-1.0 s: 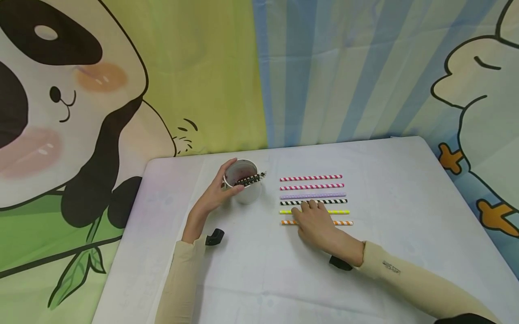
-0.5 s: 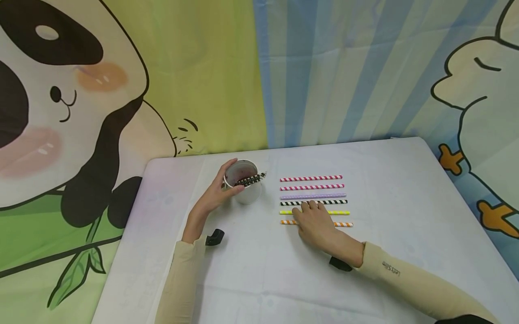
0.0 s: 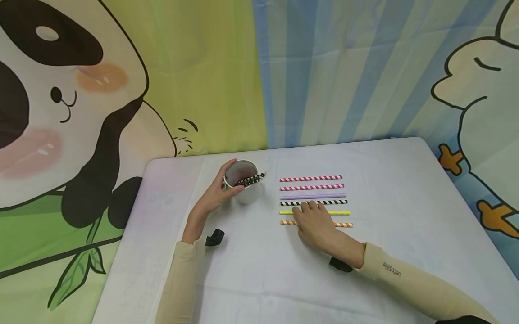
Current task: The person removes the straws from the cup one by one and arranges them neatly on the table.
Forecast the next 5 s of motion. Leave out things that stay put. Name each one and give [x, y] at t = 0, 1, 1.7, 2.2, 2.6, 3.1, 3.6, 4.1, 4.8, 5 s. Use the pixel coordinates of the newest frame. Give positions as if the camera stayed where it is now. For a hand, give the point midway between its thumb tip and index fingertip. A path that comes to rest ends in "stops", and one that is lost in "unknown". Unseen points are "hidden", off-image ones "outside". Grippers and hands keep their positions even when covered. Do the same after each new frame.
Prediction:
black and white striped straw: [253, 178] [253, 178] [253, 178] [253, 179] [253, 178] [252, 178] [253, 177] [254, 176] [260, 168] [262, 165]
right hand: [300, 220] [279, 204] [265, 176] [259, 176] [256, 176] [255, 176] [256, 176] [258, 171] [263, 161] [265, 160]

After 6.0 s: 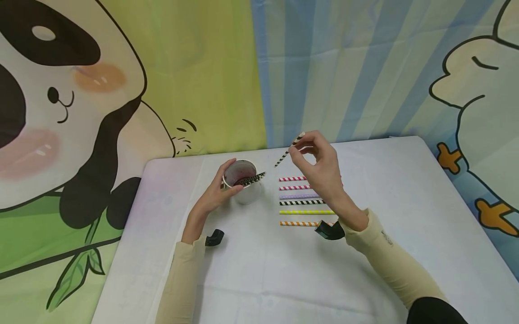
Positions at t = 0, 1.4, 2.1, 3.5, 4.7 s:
black and white striped straw: [288, 152] [334, 162] [361, 171] [377, 177] [376, 176]
right hand: [291, 147] [329, 164] [353, 173] [361, 178] [347, 171]

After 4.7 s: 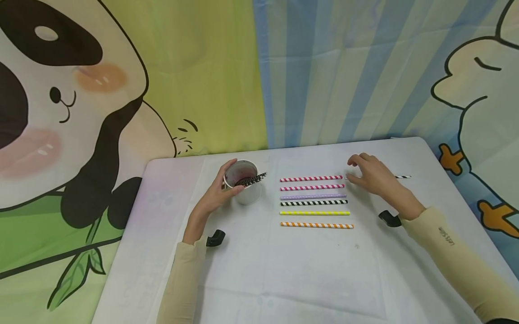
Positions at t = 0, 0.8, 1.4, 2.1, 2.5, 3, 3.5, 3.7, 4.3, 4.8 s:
right hand: [348, 172] [328, 164] [312, 163] [290, 168] [276, 173] [263, 176] [256, 177] [256, 177] [256, 176] [260, 167]

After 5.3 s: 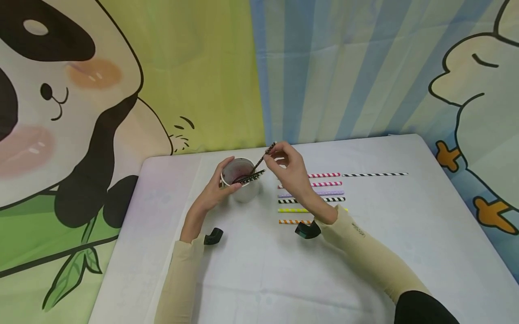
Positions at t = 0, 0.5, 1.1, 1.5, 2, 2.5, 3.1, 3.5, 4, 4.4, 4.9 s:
black straw with small white pattern: [261, 160] [275, 149] [290, 153] [303, 154] [326, 169] [334, 172] [349, 173] [363, 177] [380, 183] stops
right hand: [265, 156] [278, 146] [292, 150] [302, 159] [320, 170] [327, 173] [340, 174] [354, 177] [362, 181] stops

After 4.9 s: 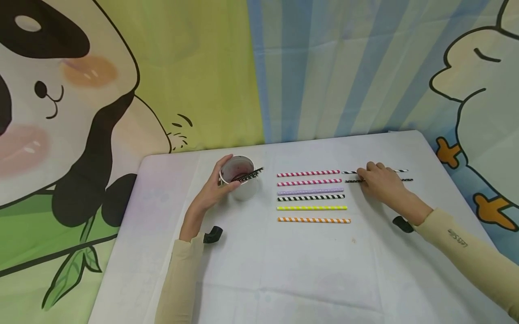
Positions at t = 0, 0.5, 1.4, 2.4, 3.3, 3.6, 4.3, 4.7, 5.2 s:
right hand: [362, 180] [362, 177] [350, 172] [310, 163] [275, 166] [265, 171] [252, 175] stops

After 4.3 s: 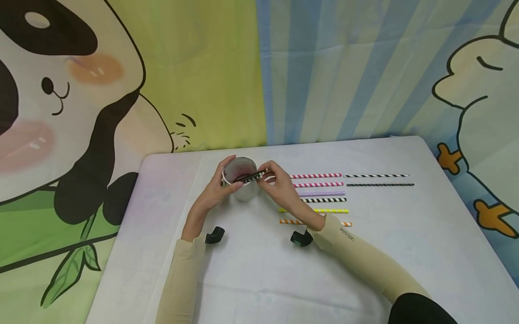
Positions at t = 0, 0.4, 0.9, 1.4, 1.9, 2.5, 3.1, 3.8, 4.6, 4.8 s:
plain black straw: [253, 176] [253, 175] [253, 173] [255, 171] [258, 167] [263, 162] [269, 154] [285, 150] [310, 157] [311, 155]
right hand: [255, 176] [254, 175] [255, 174] [259, 168] [261, 166] [265, 161] [273, 153] [292, 148] [311, 156] [311, 161]

